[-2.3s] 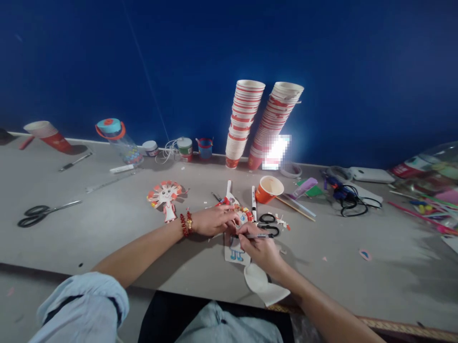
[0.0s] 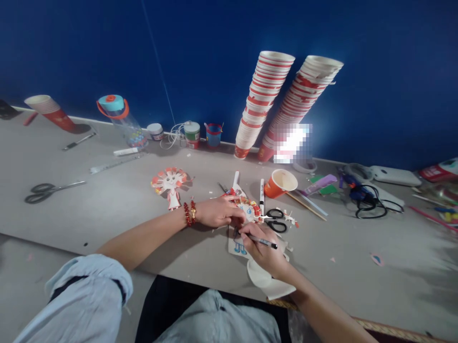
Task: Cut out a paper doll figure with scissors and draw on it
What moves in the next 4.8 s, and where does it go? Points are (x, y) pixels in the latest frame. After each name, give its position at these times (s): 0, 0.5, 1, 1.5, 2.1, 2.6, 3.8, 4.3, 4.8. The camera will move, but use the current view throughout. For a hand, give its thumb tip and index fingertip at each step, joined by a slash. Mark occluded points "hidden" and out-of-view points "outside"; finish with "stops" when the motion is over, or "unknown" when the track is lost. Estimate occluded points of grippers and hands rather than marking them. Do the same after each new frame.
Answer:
left hand: (231, 220)/(242, 229) (229, 223)/(234, 238) (230, 223)/(234, 239) stops

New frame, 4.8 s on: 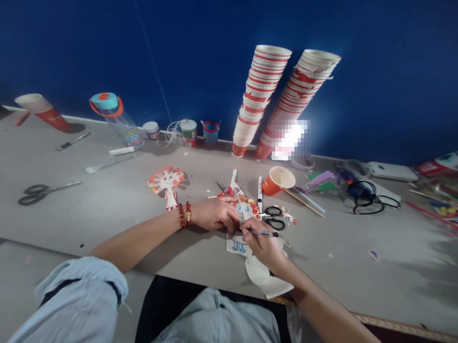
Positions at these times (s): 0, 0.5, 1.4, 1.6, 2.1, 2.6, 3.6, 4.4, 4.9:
right hand: (246, 229)/(244, 236) (246, 228)/(245, 235) (247, 230)/(245, 238) (246, 231)/(246, 239) (245, 233)/(244, 241) (245, 235)/(244, 242) (243, 236)/(241, 243) (242, 237)/(240, 243) (246, 236)/(243, 242)

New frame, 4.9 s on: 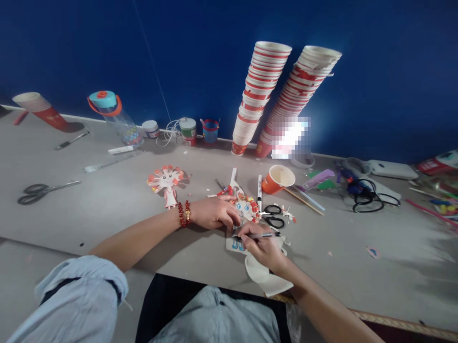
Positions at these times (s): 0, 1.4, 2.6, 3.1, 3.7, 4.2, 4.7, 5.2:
black and clear pen: (261, 235) (273, 223) (276, 227) (284, 227) (318, 260) (313, 257) (297, 236) (262, 222)
paper doll with blue drawing: (240, 225) (242, 225) (213, 177) (208, 175) stops
flattened cut paper cup with pencil sketch: (256, 269) (256, 269) (256, 269) (256, 269) (257, 268) (253, 246) (255, 258) (251, 271)
left hand: (229, 223)/(229, 238) (236, 202)/(233, 193) (204, 159)/(200, 162) (223, 202)/(220, 201) (230, 227)/(221, 221) (224, 206)/(218, 211) (231, 210)/(229, 211) (229, 214)/(227, 217)
right hand: (245, 234)/(243, 241) (262, 210)/(258, 202) (264, 211)/(257, 203) (273, 208)/(269, 201) (302, 236)/(298, 230) (306, 243)/(292, 231) (299, 229)/(281, 218) (262, 210)/(251, 203)

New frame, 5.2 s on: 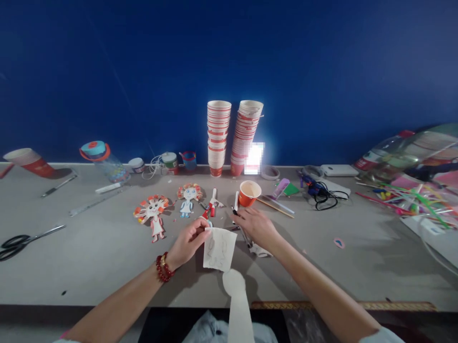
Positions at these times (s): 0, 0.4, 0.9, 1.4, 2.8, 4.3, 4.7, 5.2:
flattened cut paper cup with pencil sketch: (233, 280) (232, 269) (236, 265) (240, 247) (235, 254) stops
small white doll body cutout: (259, 251) (258, 246) (259, 248) (222, 231) (223, 226) stops
left hand: (210, 230)/(209, 234) (208, 226)/(208, 228) (212, 224)/(211, 228) (211, 220)/(212, 221) (220, 227)/(216, 217) (225, 230)/(220, 218) stops
right hand: (241, 222)/(232, 218) (267, 244)/(257, 242) (265, 242)/(258, 233) (230, 229)/(231, 225) (228, 222)/(227, 221) (229, 220)/(229, 218) stops

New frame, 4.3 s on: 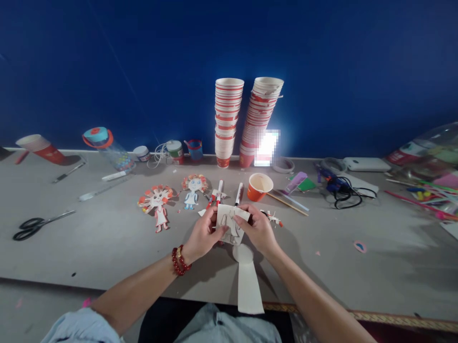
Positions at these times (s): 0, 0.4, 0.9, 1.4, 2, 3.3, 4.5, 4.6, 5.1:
small white doll body cutout: (231, 227) (231, 226) (232, 225) (233, 223) (234, 223) (242, 219) (244, 215) (249, 216) (247, 221)
left hand: (230, 226)/(225, 213) (229, 225)/(226, 213) (229, 225)/(226, 213) (225, 224)/(228, 212) (224, 221)/(229, 214) (222, 220)/(224, 213) (218, 219)/(222, 214) stops
right hand: (235, 215)/(236, 213) (235, 215)/(235, 213) (235, 215)/(236, 213) (239, 212)/(236, 213) (237, 213)/(234, 213) (248, 210)/(247, 205) (252, 208)/(250, 203) (254, 208)/(252, 202) (251, 210)/(248, 206)

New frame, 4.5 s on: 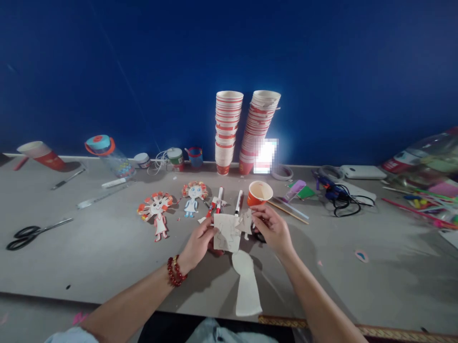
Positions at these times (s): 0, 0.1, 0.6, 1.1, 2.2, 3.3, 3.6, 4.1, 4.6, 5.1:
small white doll body cutout: (245, 223) (249, 224) (247, 229) (244, 231) (241, 232) (241, 233) (241, 233) (242, 233) (248, 230) (248, 232)
right hand: (252, 217)/(250, 210) (254, 216)/(252, 209) (251, 218)/(249, 214) (250, 221)/(246, 217) (249, 223)/(244, 220) (249, 223)/(245, 219) (249, 223)/(245, 219) (248, 222)/(245, 220) (253, 218)/(251, 215) (251, 220)/(249, 218)

